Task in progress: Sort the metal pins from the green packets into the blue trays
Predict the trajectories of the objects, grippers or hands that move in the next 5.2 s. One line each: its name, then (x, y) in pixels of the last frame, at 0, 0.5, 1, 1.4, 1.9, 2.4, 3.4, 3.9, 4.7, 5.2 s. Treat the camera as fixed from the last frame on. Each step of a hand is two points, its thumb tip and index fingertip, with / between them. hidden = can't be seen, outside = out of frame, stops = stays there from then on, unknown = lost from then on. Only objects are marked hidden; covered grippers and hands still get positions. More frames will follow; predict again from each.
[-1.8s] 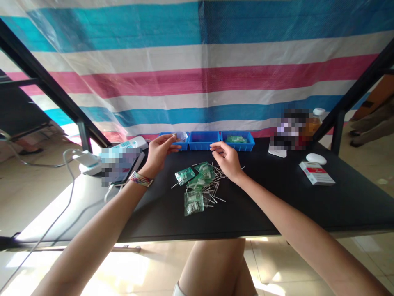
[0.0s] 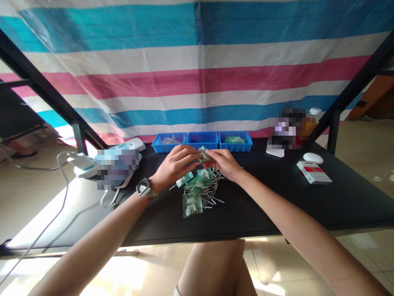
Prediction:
green packet of pins: (204, 155) (198, 162) (245, 128) (235, 139) hidden hidden hidden hidden hidden hidden
green packet of pins: (184, 179) (184, 179) (184, 179) (184, 177) (183, 172) (184, 159) (197, 158) (201, 157) (229, 140) (229, 140)
left hand: (199, 164)/(202, 158) (196, 150)/(196, 145) (190, 165)/(188, 165) (186, 182)/(183, 172) (186, 178)/(185, 164) (188, 164)/(186, 153) (199, 159)/(197, 161) (199, 157)/(195, 159) (201, 171)/(208, 166) (199, 170)/(205, 171)
right hand: (205, 151)/(202, 158) (201, 165)/(192, 157) (242, 132)/(241, 128) (233, 139)/(240, 136) (233, 138)/(234, 131) (220, 145)/(217, 141) (204, 162)/(198, 161) (204, 155)/(207, 153) (232, 141)/(229, 141) (229, 148)/(225, 147)

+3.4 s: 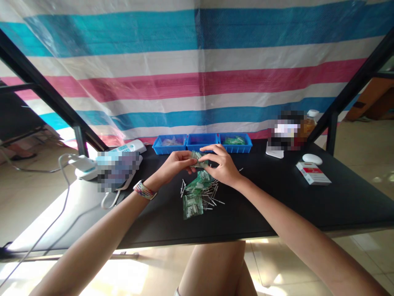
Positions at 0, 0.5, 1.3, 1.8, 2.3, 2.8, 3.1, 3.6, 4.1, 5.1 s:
green packet of pins: (198, 160) (202, 158) (229, 141) (229, 141) (229, 141) hidden hidden hidden hidden hidden
green packet of pins: (227, 168) (227, 168) (227, 168) (227, 168) (228, 167) (215, 158) (200, 158) (200, 161) (198, 155) (241, 131)
left hand: (200, 160)/(198, 162) (200, 158)/(195, 161) (201, 172)/(208, 167) (200, 172)/(205, 172) (198, 170)/(204, 171) (205, 168)/(206, 167) (202, 162)/(197, 164) (195, 160)/(200, 157) (195, 151)/(202, 166) (201, 171)/(204, 172)
right hand: (205, 164)/(199, 163) (204, 157)/(208, 154) (232, 143)/(229, 143) (229, 149)/(225, 148) (229, 163)/(226, 163) (219, 155)/(223, 153) (208, 156)/(211, 152) (204, 158)/(203, 157) (204, 157)/(203, 156) (240, 133)/(239, 132)

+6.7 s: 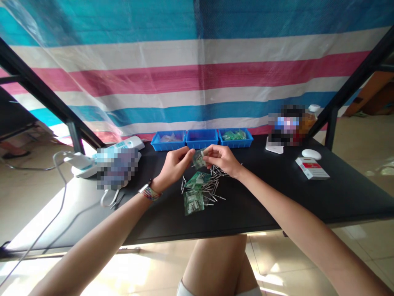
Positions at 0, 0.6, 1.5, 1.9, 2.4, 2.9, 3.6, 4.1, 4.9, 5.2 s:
green packet of pins: (199, 160) (200, 151) (233, 135) (231, 135) hidden hidden hidden hidden hidden hidden
green packet of pins: (199, 178) (199, 178) (201, 178) (201, 176) (200, 161) (204, 151) (203, 153) (228, 131) (230, 135) hidden
left hand: (195, 150)/(190, 164) (199, 153)/(198, 155) (204, 182)/(205, 176) (202, 180)/(205, 176) (198, 157)/(200, 156) (194, 147)/(194, 166) (203, 156)/(199, 158) (196, 155)/(196, 155) (203, 178)/(205, 176) (200, 186)/(206, 178)
right hand: (201, 159)/(204, 157) (206, 152)/(203, 145) (237, 137)/(237, 139) (236, 136)/(234, 134) (205, 157)/(203, 150) (202, 155)/(204, 153) (204, 154)/(201, 148) (229, 132)/(228, 129) (226, 140)/(226, 129) (220, 144)/(218, 135)

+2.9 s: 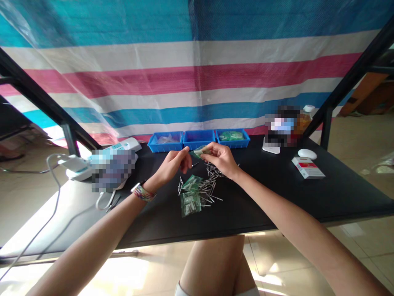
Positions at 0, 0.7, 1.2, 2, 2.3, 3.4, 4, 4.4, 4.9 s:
green packet of pins: (200, 152) (199, 154) (225, 132) (226, 136) hidden hidden hidden hidden hidden
green packet of pins: (192, 183) (192, 183) (192, 183) (188, 185) (190, 182) (194, 163) (200, 154) (198, 155) (227, 137)
left hand: (190, 148)/(190, 167) (199, 157)/(196, 159) (192, 156)/(192, 156) (200, 179)/(201, 177) (197, 187)/(203, 179) (199, 160)/(194, 152) (199, 158)/(198, 159) (200, 160)/(193, 160) (194, 159)/(190, 162)
right hand: (198, 156)/(201, 154) (200, 155)/(198, 149) (225, 133)/(225, 129) (223, 141)/(223, 130) (217, 145)/(215, 136) (192, 166)/(194, 158) (200, 156)/(201, 152) (199, 156)/(199, 153) (232, 136)/(233, 131)

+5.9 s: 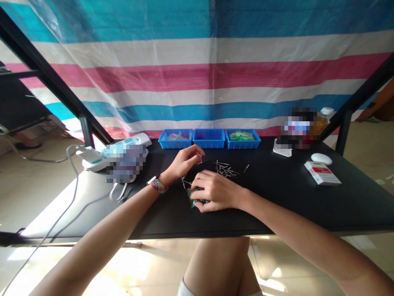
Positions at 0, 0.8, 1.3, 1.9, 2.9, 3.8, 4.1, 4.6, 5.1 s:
green packet of pins: (199, 198) (214, 152) (206, 156) (207, 153) (241, 136) hidden hidden hidden hidden
small clear packet: hidden (208, 197) (208, 197) (208, 197) (208, 197) (211, 195) (219, 182) (215, 167) (210, 163)
left hand: (201, 157)/(204, 156) (211, 159)/(204, 157) (207, 154)/(201, 158) (208, 154)/(206, 158) (209, 171)/(211, 172) (206, 170)/(212, 171) (209, 167)/(212, 169) (215, 167)/(213, 165) (209, 155)/(208, 171)
right hand: (195, 202)/(195, 200) (217, 145)/(215, 151) (209, 156)/(209, 152) (214, 157)/(209, 152) (247, 138)/(247, 133) (213, 191)/(209, 195) (216, 183)/(214, 187) (216, 162)/(216, 164) (215, 162)/(212, 162)

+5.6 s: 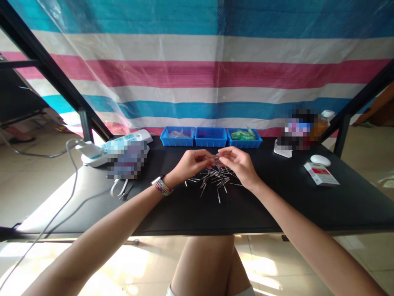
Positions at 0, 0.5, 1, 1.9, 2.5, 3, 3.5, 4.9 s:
small clear packet: (216, 160) (213, 158) (179, 131) stops
pile of metal pins: (214, 178) (214, 178) (214, 178) (204, 174) (212, 173) (208, 177) (206, 173) (206, 173)
single metal pin: hidden hidden hidden hidden (222, 175) (224, 165) (209, 148) (208, 150)
left hand: (216, 162)/(216, 161) (215, 154)/(213, 159) (179, 125)/(178, 123) (209, 188)/(203, 160) (216, 184)/(221, 162) (217, 166)/(218, 160) (207, 149)/(207, 154) (204, 151)/(200, 152)
right hand: (220, 157)/(219, 152) (220, 163)/(212, 161) (231, 183)/(241, 160) (202, 173)/(196, 155) (225, 172)/(227, 171) (229, 167)/(230, 166) (211, 149)/(214, 148) (211, 151)/(214, 150)

